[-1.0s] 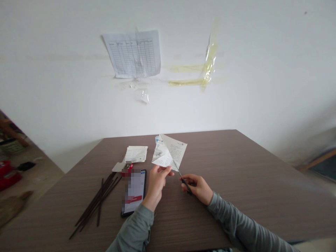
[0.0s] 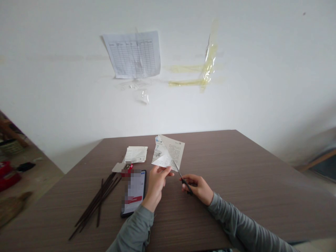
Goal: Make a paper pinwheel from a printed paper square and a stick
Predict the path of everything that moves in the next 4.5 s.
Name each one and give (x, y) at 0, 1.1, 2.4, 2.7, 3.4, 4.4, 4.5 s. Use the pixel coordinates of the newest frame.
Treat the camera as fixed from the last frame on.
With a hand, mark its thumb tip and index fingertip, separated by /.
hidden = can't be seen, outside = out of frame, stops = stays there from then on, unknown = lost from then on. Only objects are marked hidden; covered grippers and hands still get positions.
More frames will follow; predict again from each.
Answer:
printed paper square with diagonal cuts: (169, 153) (171, 154) (173, 155) (173, 155) (172, 155) (172, 168) (173, 168)
black-handled scissors: (182, 178) (182, 176) (182, 176) (182, 176) (182, 176) (189, 179) (190, 179)
right hand: (177, 187)/(178, 182) (175, 186)/(178, 183) (176, 184)/(178, 181) (176, 184)/(177, 182) (176, 184)/(177, 182) (183, 181)/(184, 179) (184, 180)/(184, 178)

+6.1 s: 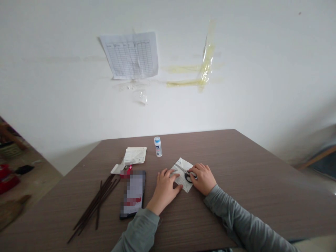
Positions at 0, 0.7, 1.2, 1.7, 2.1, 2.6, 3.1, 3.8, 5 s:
black-handled scissors: (186, 174) (182, 174) (181, 174) (165, 175) (153, 164) (150, 162) stops
left hand: (180, 186)/(181, 177) (179, 187)/(181, 177) (177, 184)/(181, 184) (154, 182)/(162, 184) (145, 170)/(150, 173) (141, 168)/(144, 171) (143, 167)/(149, 165) (177, 185)/(181, 174) (166, 167)/(168, 157)
right hand: (192, 174)/(188, 174) (192, 178)/(188, 178) stops

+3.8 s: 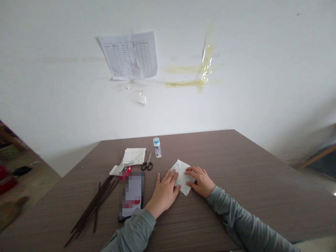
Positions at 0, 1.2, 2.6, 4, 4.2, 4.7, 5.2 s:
glue bottle with blue top: (158, 148) (158, 148) (171, 163) (179, 164) (179, 164) (180, 164) (184, 160)
clear plastic cap: (156, 140) (156, 140) (170, 153) (172, 159) (171, 158) (168, 158) (161, 157)
left hand: (176, 186)/(180, 175) (164, 168)/(167, 158) (169, 156)/(175, 153) (172, 162)/(176, 158) (171, 160)/(174, 158) (166, 151)/(165, 158) unknown
right hand: (187, 182)/(181, 175) (189, 181)/(185, 169) (191, 174)/(186, 169) (179, 172)/(177, 165) (180, 171)/(177, 164) (181, 168)/(179, 163) (182, 167)/(183, 161)

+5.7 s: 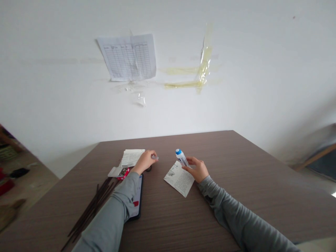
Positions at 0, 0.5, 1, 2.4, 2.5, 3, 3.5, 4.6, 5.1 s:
glue bottle with blue top: (183, 160) (183, 159) (184, 159) (185, 159) (185, 159) (189, 158) (192, 158) stops
clear plastic cap: (155, 157) (155, 157) (162, 154) (155, 161) stops
left hand: (156, 160)/(156, 159) (156, 162)/(155, 157) (162, 157)/(166, 152) (157, 162)/(160, 160) (158, 162)/(161, 159) (175, 183)/(179, 174) (173, 184)/(177, 175) stops
right hand: (181, 168)/(183, 161) (181, 168)/(183, 162) (181, 167)/(184, 161) (183, 167)/(185, 161) (183, 166)/(185, 161) (185, 165)/(187, 159) (190, 166)/(192, 158) (193, 159)/(191, 152) (186, 158)/(188, 162)

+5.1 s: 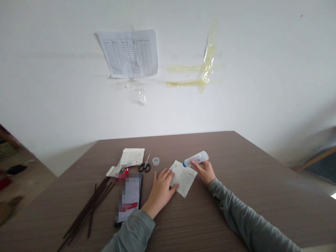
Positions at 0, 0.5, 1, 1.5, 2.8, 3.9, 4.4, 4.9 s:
glue bottle with blue top: (196, 159) (187, 163) (183, 166) (184, 165) (184, 166) (191, 166) (196, 157) (195, 157)
left hand: (174, 185)/(177, 176) (175, 187)/(178, 176) (174, 188)/(177, 176) (174, 189)/(175, 173) (172, 187)/(172, 173) stops
right hand: (188, 159)/(190, 163) (178, 163)/(186, 166) (176, 170)/(183, 171) (178, 173)/(182, 173) (179, 174)/(181, 173) (185, 168)/(182, 158) (196, 157)/(192, 151) (193, 158)/(191, 159)

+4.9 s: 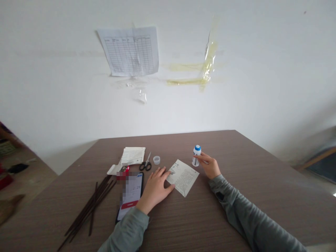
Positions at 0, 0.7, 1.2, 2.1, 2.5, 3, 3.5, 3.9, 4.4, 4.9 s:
printed paper square with diagonal cuts: (182, 176) (179, 181) (176, 183) (176, 183) (180, 179) (183, 176) stops
glue bottle with blue top: (196, 155) (193, 154) (169, 151) (165, 152) stops
left hand: (172, 185)/(171, 173) (168, 188)/(168, 175) (162, 192)/(164, 176) (161, 191)/(164, 176) (168, 188)/(169, 175) (173, 185)/(173, 173) (173, 185)/(172, 174) stops
right hand: (194, 157)/(193, 157) (190, 158)/(192, 153) (166, 156)/(167, 150) (169, 159)/(168, 152) (184, 169)/(181, 165) (188, 186)/(187, 181) (186, 189)/(186, 181) (188, 187)/(186, 181) (188, 184)/(187, 180) (186, 179)/(189, 183)

